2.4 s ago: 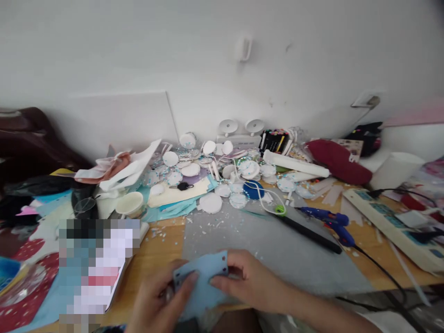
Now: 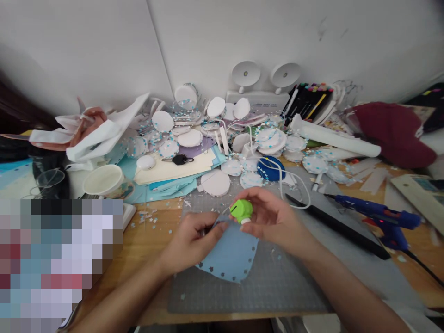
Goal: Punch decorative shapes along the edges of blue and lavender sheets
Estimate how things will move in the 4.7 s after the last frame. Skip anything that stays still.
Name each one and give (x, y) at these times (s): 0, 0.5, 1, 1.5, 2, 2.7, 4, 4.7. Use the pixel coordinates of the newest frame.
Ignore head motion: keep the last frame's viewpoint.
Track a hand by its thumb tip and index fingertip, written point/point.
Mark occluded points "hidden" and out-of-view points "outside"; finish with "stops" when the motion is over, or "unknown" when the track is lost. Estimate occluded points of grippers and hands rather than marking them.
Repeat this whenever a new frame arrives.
light blue paper sheet with punched edges: (229, 254) (228, 250) (226, 247) (224, 244) (223, 245) (223, 247) (222, 269) (220, 256)
small green craft punch: (241, 211) (234, 216) (233, 218) (232, 216) (233, 219) (232, 218) (228, 233) (233, 226)
left hand: (227, 224)/(214, 243) (224, 224)/(217, 239) (221, 220)/(219, 233) (219, 218)/(225, 225) (219, 218)/(225, 226) (220, 220)/(224, 229) (235, 255)/(216, 239) (215, 235)/(207, 249)
right hand: (242, 227)/(239, 201) (233, 234)/(231, 207) (232, 233)/(225, 210) (229, 232)/(222, 210) (226, 236)/(222, 211) (227, 234)/(222, 212) (226, 245)/(220, 234) (231, 248)/(222, 217)

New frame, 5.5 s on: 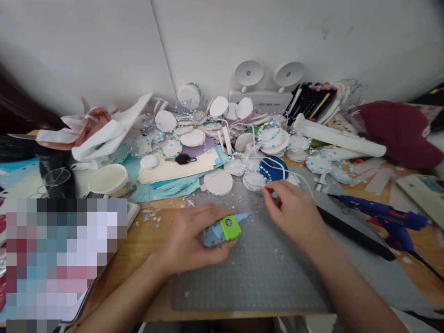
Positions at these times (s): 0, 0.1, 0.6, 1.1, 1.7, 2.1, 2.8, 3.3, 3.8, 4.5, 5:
light blue paper sheet with punched edges: (215, 234) (215, 237) (214, 240) (216, 238) (217, 243) (218, 242) (220, 241) (220, 239) (221, 238) (222, 248) (254, 298)
small green craft punch: (230, 228) (231, 231) (232, 236) (232, 230) (235, 236) (235, 235) (235, 235) (235, 233) (234, 231) (240, 242) (239, 283)
teal tweezers: (260, 198) (259, 198) (252, 198) (288, 200) (266, 210) (267, 203) (271, 207) (264, 210) (265, 217) (252, 207) (255, 194)
left hand: (229, 239)/(237, 217) (229, 242)/(239, 218) (230, 244)/(243, 220) (230, 238)/(238, 216) (233, 242)/(241, 222) (233, 243)/(241, 222) (236, 244)/(239, 222) (238, 244)/(237, 220) (235, 242)/(234, 218) (240, 254)/(243, 231) (242, 310)/(255, 280)
right hand: (264, 195)/(262, 197) (267, 197)/(264, 197) (252, 200)/(255, 199) (277, 207)/(280, 203) (258, 216)/(260, 213) (263, 206)/(265, 202) (258, 218)/(258, 212) (256, 220)/(254, 214) (255, 226)/(252, 220) (250, 209)/(250, 209) (253, 198)/(253, 196)

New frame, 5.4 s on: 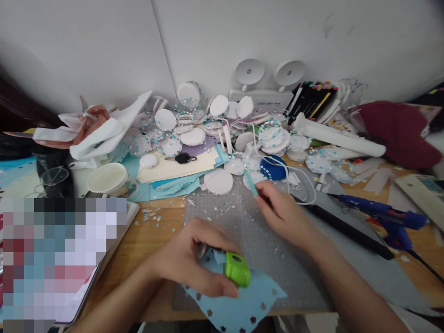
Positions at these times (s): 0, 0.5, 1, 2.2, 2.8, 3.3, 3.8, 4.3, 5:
light blue paper sheet with punched edges: (234, 298) (226, 257) (228, 241) (229, 243) (220, 252) (226, 253) (228, 252) (224, 245) (230, 274)
small green craft punch: (237, 269) (233, 223) (244, 220) (244, 223) (234, 239) (239, 226) (243, 225) (244, 218) (262, 228)
teal tweezers: (252, 185) (259, 194) stops
left hand: (242, 292)/(248, 270) (234, 221)/(227, 237) (223, 219)/(213, 239) (227, 228)/(219, 242) (244, 261)/(220, 250) (228, 229)/(219, 242) (227, 231)/(219, 248) (224, 218)/(211, 241) (235, 247)/(219, 259)
right hand: (254, 199)/(251, 197) (231, 241)/(228, 212) (237, 237)/(236, 218) (235, 237)/(237, 225) (228, 252)/(229, 242) (231, 247)/(229, 226) (240, 242)/(233, 222) (244, 228)/(236, 215) (240, 237)/(239, 241)

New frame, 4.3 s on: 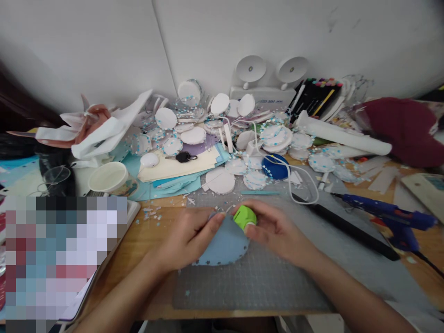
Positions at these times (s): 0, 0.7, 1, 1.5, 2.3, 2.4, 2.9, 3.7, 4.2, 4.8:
light blue paper sheet with punched edges: (225, 244) (230, 274) (227, 282) (223, 280) (228, 244) (227, 243) (226, 238) (219, 237) (220, 239) (217, 242)
small green craft punch: (244, 217) (263, 228) (262, 230) (251, 205) (242, 214) (243, 214) (240, 219) (237, 227) (236, 228) (233, 233)
left hand: (224, 217)/(211, 240) (235, 247)/(219, 259) (234, 250)/(214, 260) (233, 249)/(210, 260) (227, 226)/(224, 237) (227, 227)/(226, 237) (225, 222)/(226, 233) (243, 258)/(230, 232) (241, 252)/(229, 236) (241, 253)/(224, 242)
right hand: (245, 227)/(236, 214) (240, 237)/(240, 240) (239, 239)/(241, 241) (244, 214)/(240, 199) (239, 229)/(235, 206) (239, 229)/(236, 204) (236, 238)/(231, 211) (230, 239)/(230, 229) (229, 239)/(227, 231) (232, 241)/(225, 234)

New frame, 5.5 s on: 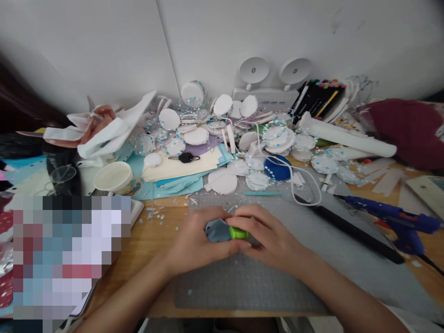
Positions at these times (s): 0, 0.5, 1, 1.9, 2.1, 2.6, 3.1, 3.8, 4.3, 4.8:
light blue paper sheet with punched edges: (218, 231) (221, 236) (221, 236) (221, 236) (222, 236) (223, 238) (223, 239) (226, 238) (227, 241) (222, 257)
small green craft punch: (237, 233) (240, 240) (239, 238) (238, 232) (237, 229) (237, 230) (238, 231) (241, 231) (243, 239) (242, 267)
teal tweezers: (263, 193) (263, 193) (259, 190) (264, 200) hidden (279, 213) (271, 206) (270, 207) (261, 204) (262, 195)
left hand: (246, 243)/(236, 229) (245, 256)/(248, 226) (240, 248)/(244, 225) (239, 241)/(240, 220) (237, 237)/(238, 217) (236, 237)/(237, 218) (238, 240)/(238, 220) (240, 241)/(240, 218) (243, 250)/(246, 225) (254, 305)/(259, 266)
right hand: (237, 247)/(228, 226) (262, 199)/(256, 196) (262, 196)/(255, 193) (254, 201)/(249, 202) (274, 210)/(269, 205) (261, 224)/(258, 222) (263, 211)/(266, 210) (259, 212)/(265, 210) (261, 203)/(265, 204) (257, 194)/(257, 193)

